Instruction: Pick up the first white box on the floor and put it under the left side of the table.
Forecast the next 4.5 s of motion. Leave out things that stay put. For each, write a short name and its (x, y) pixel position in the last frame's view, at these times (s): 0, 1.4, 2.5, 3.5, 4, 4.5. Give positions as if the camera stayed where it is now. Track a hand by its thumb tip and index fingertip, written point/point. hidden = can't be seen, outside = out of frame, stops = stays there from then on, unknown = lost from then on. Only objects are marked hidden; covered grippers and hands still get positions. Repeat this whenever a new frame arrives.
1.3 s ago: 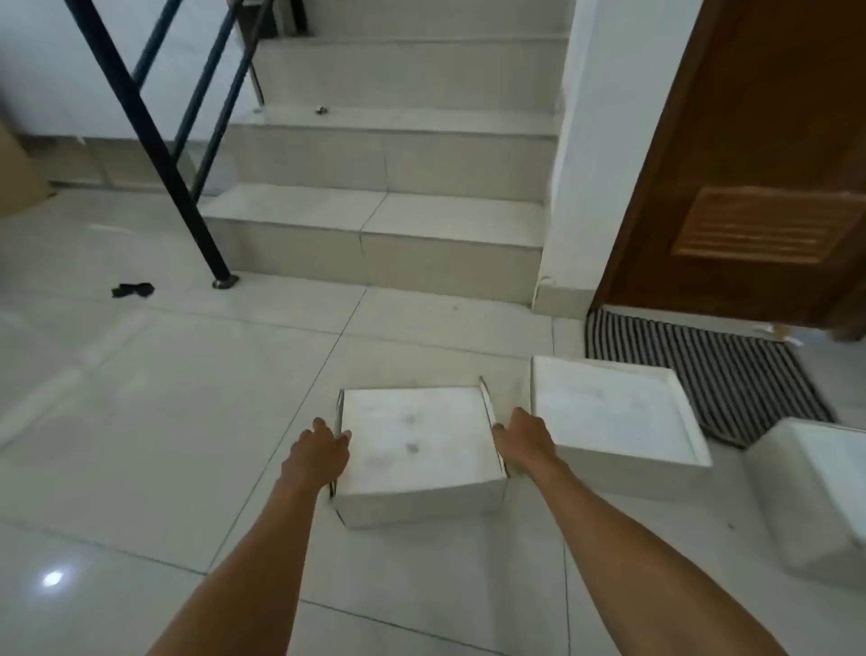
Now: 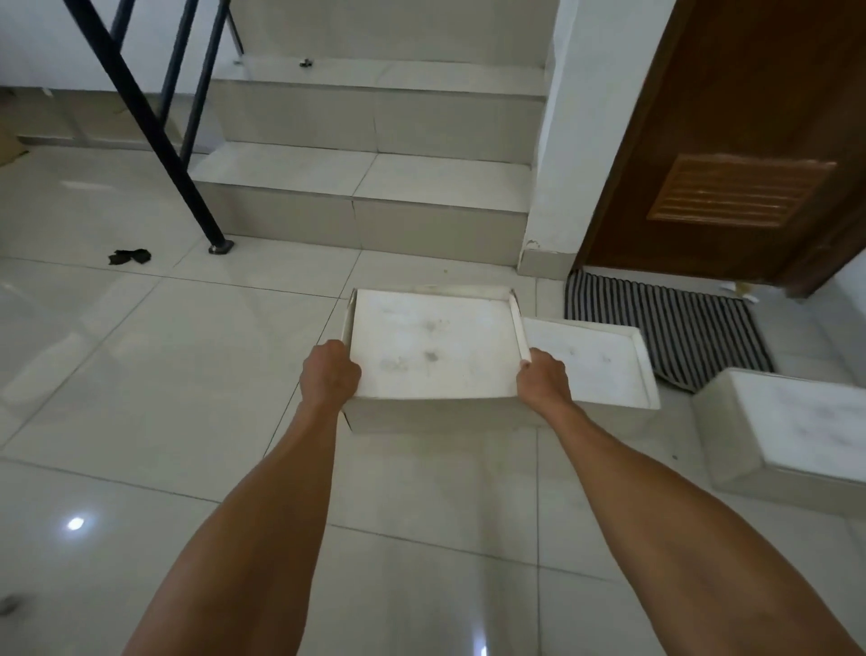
white box with dark spot and torn rim: (433, 357) hidden outside outside outside outside

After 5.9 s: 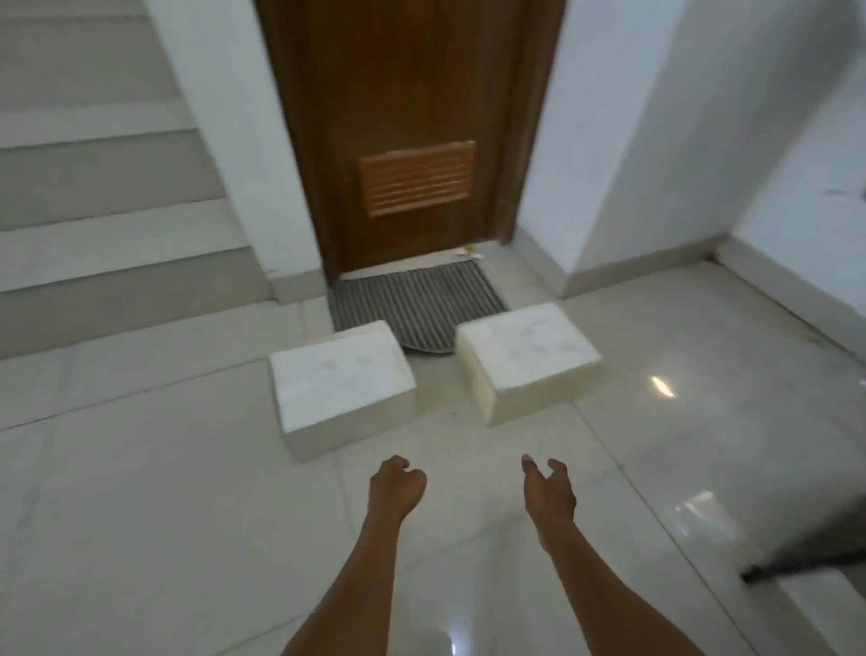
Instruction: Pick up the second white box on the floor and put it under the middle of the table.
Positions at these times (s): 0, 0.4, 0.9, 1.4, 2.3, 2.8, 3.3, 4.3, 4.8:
white box with raised rim: (342, 387) (319, 372) (328, 381) (342, 319) outside outside outside outside outside
left hand: (414, 480)/(409, 466) (252, 398)/(241, 408) (259, 399)/(269, 405) (251, 335)/(258, 334) (715, 651)/(716, 654) outside outside outside outside
right hand: (524, 458)/(545, 464) (389, 349)/(398, 342) (391, 352)/(393, 355) (433, 304)/(433, 317) outside outside outside outside outside

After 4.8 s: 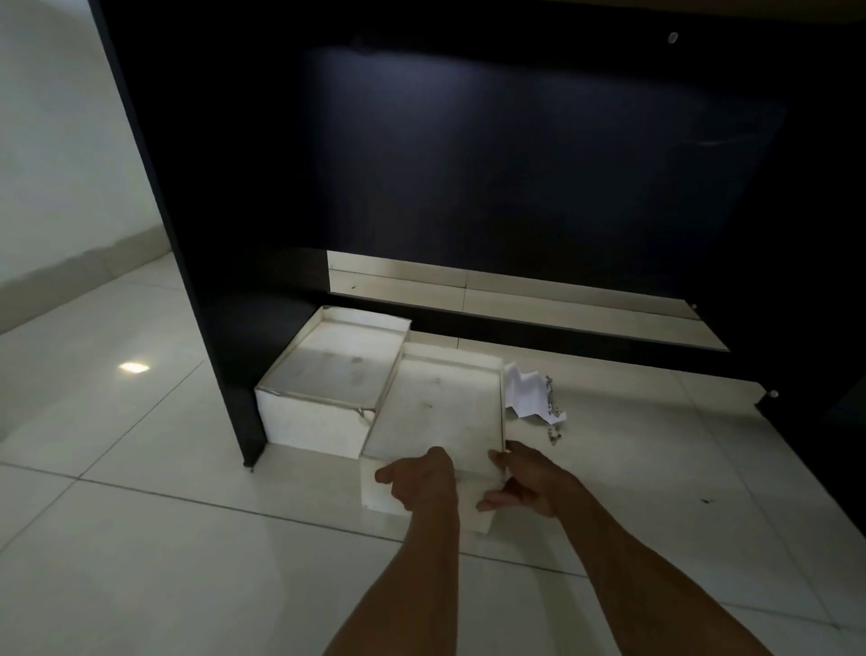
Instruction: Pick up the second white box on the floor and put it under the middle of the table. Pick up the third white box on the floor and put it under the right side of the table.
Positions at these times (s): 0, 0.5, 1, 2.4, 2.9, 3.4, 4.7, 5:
white box with raised rim: (437, 427) (442, 397) (444, 385) stops
left hand: (441, 462)/(403, 472) (445, 424)/(394, 441) (445, 416)/(408, 421) (355, 389)/(315, 399) (250, 416)/(196, 449) outside outside outside
right hand: (488, 458)/(482, 458) (488, 416)/(485, 416) (487, 401)/(488, 403) (485, 399)/(488, 398) unknown

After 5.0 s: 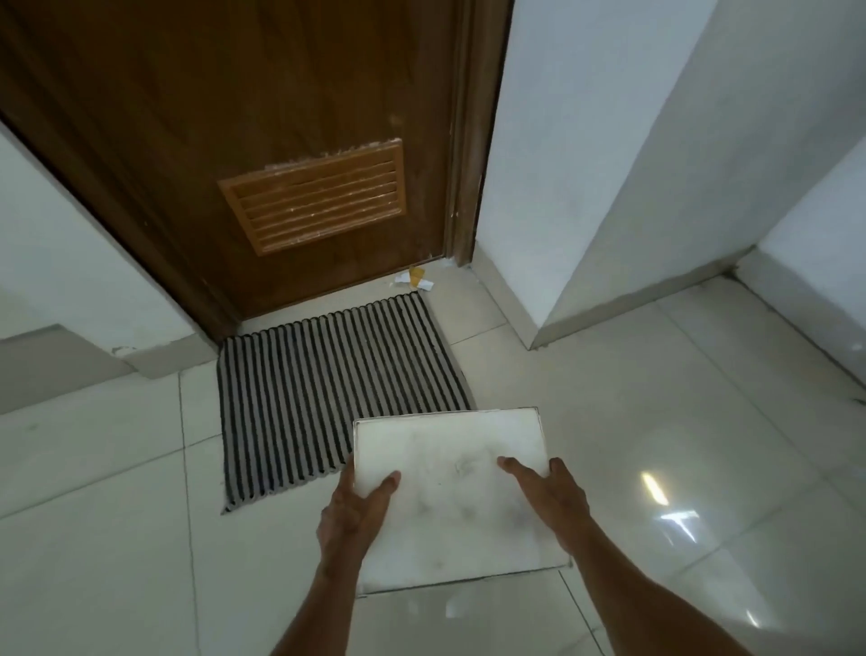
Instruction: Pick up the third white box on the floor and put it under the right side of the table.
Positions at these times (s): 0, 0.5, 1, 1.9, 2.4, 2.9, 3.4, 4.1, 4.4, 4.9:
white box with smudged flat top: (456, 498) outside hidden hidden outside outside outside outside outside outside
left hand: (392, 470)/(350, 458) outside/(291, 599) unknown
right hand: (504, 456)/(539, 470) outside unknown

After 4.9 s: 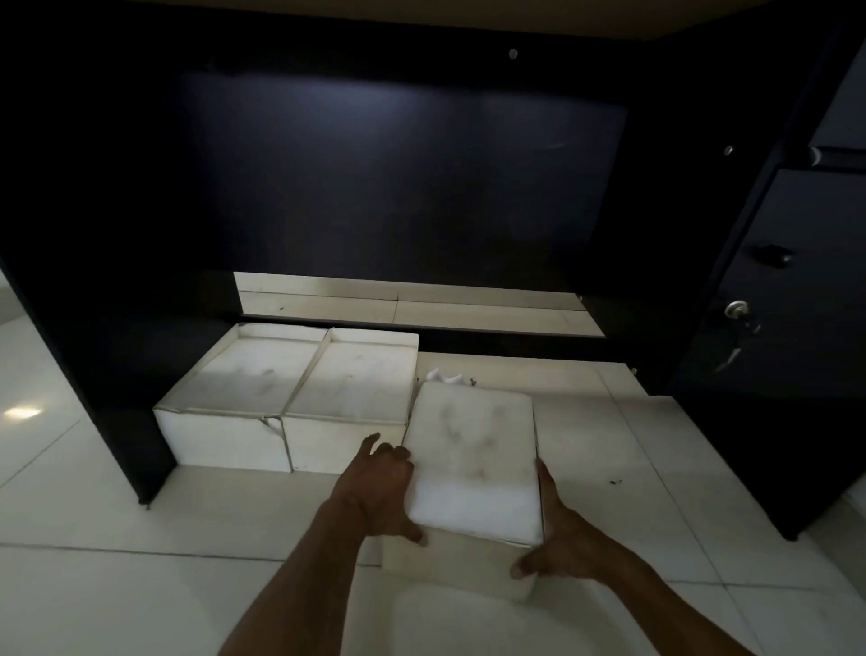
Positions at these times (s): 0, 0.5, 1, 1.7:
white box with smudged flat top: (470, 480) (470, 433) (469, 407) (467, 394)
left hand: (428, 542)/(407, 464) (430, 485)/(422, 417) (432, 449)/(419, 395) (403, 441)/(419, 392)
right hand: (512, 581)/(537, 453) (512, 506)/(529, 421) (508, 463)/(525, 399) (499, 447)/(525, 392)

